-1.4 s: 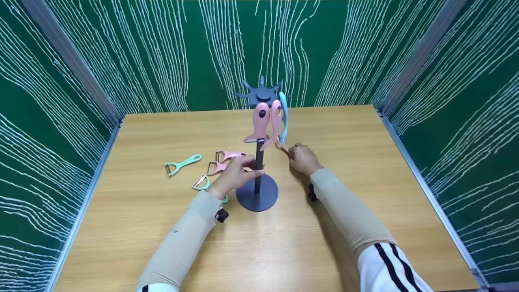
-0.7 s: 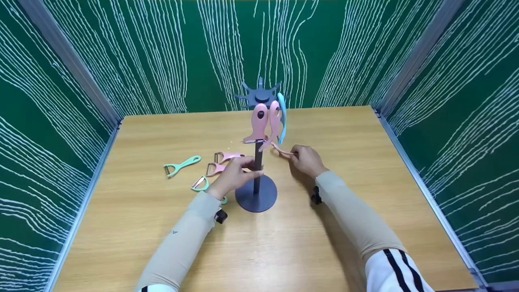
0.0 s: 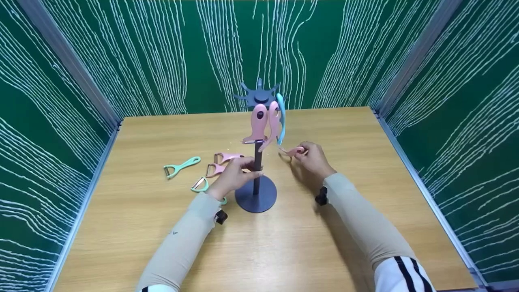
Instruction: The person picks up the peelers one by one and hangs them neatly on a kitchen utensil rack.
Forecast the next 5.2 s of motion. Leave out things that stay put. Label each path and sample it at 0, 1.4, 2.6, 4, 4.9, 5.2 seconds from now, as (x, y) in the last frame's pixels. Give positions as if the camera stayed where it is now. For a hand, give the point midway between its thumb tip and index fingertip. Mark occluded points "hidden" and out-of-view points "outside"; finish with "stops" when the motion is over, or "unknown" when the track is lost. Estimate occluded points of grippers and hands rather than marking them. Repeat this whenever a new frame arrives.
pink peeler: (293, 152) (303, 143) (301, 109) (285, 106) (277, 91) (277, 91)
left hand: (273, 169) (273, 169) (273, 169) (273, 169) (264, 168) (252, 165)
right hand: (305, 151) (309, 135) (307, 101) (295, 99) (295, 128) (287, 141)

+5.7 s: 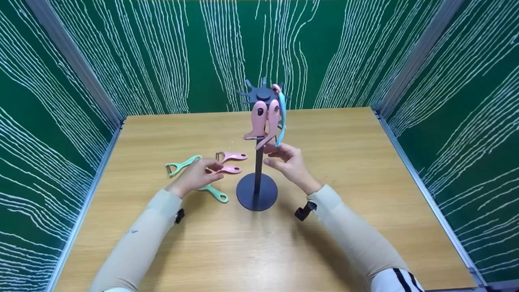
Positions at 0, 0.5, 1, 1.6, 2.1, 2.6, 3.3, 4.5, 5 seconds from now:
mint green peeler: (212, 191) (212, 191) (211, 190) (212, 190) (214, 190) (215, 173) (214, 150) (213, 124) (214, 117)
left hand: (235, 170) (224, 179) (224, 188) (227, 189) (228, 189) (229, 174) (227, 149) (227, 124) (228, 117)
right hand: (275, 152) (268, 160) stops

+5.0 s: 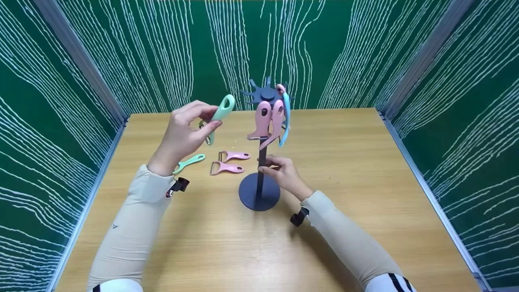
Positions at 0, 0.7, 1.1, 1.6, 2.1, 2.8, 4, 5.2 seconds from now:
mint green peeler: (218, 116) (230, 115) (240, 118) (246, 123) (252, 125) stops
left hand: (232, 116) (244, 115) (251, 119) (258, 124) (248, 129) (241, 149) (243, 167) (244, 166)

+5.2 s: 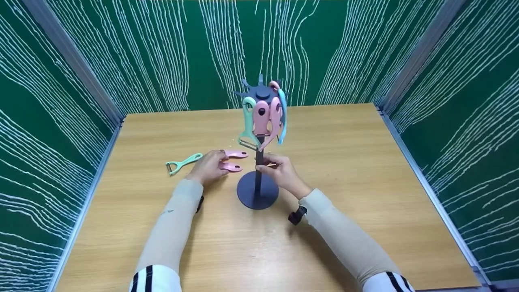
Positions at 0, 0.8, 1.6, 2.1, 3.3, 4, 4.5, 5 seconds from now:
pink peeler: (225, 166) (225, 169) (225, 166) (224, 160) (224, 150) (221, 138) (219, 126) (218, 115)
left hand: (242, 164) (238, 168) (239, 165) (238, 159) (238, 149) (234, 138) (232, 127) (229, 116)

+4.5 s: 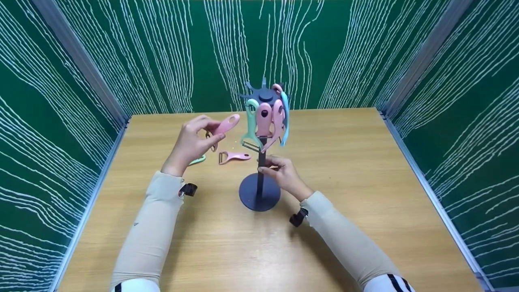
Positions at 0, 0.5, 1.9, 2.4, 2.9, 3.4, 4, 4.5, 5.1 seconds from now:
pink peeler: (222, 128) (221, 117) (237, 111) (239, 117) stops
left hand: (235, 129) (233, 118) (250, 112) (252, 117) (250, 119) (237, 129) (238, 147) (243, 157) (247, 159)

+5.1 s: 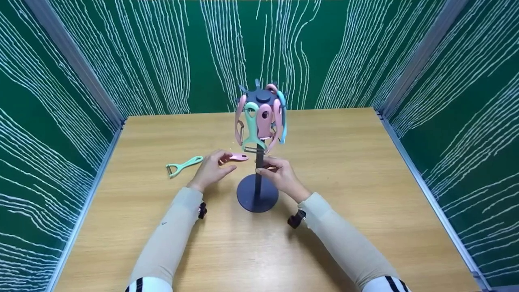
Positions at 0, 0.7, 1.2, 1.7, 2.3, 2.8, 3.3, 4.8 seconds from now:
pink peeler: (234, 157) (233, 157) (233, 157) (231, 164) (226, 166) (221, 158) (220, 145) (220, 106)
left hand: (245, 160) (243, 154) (243, 156) (241, 162) (239, 165) (236, 157) (234, 144) (234, 105)

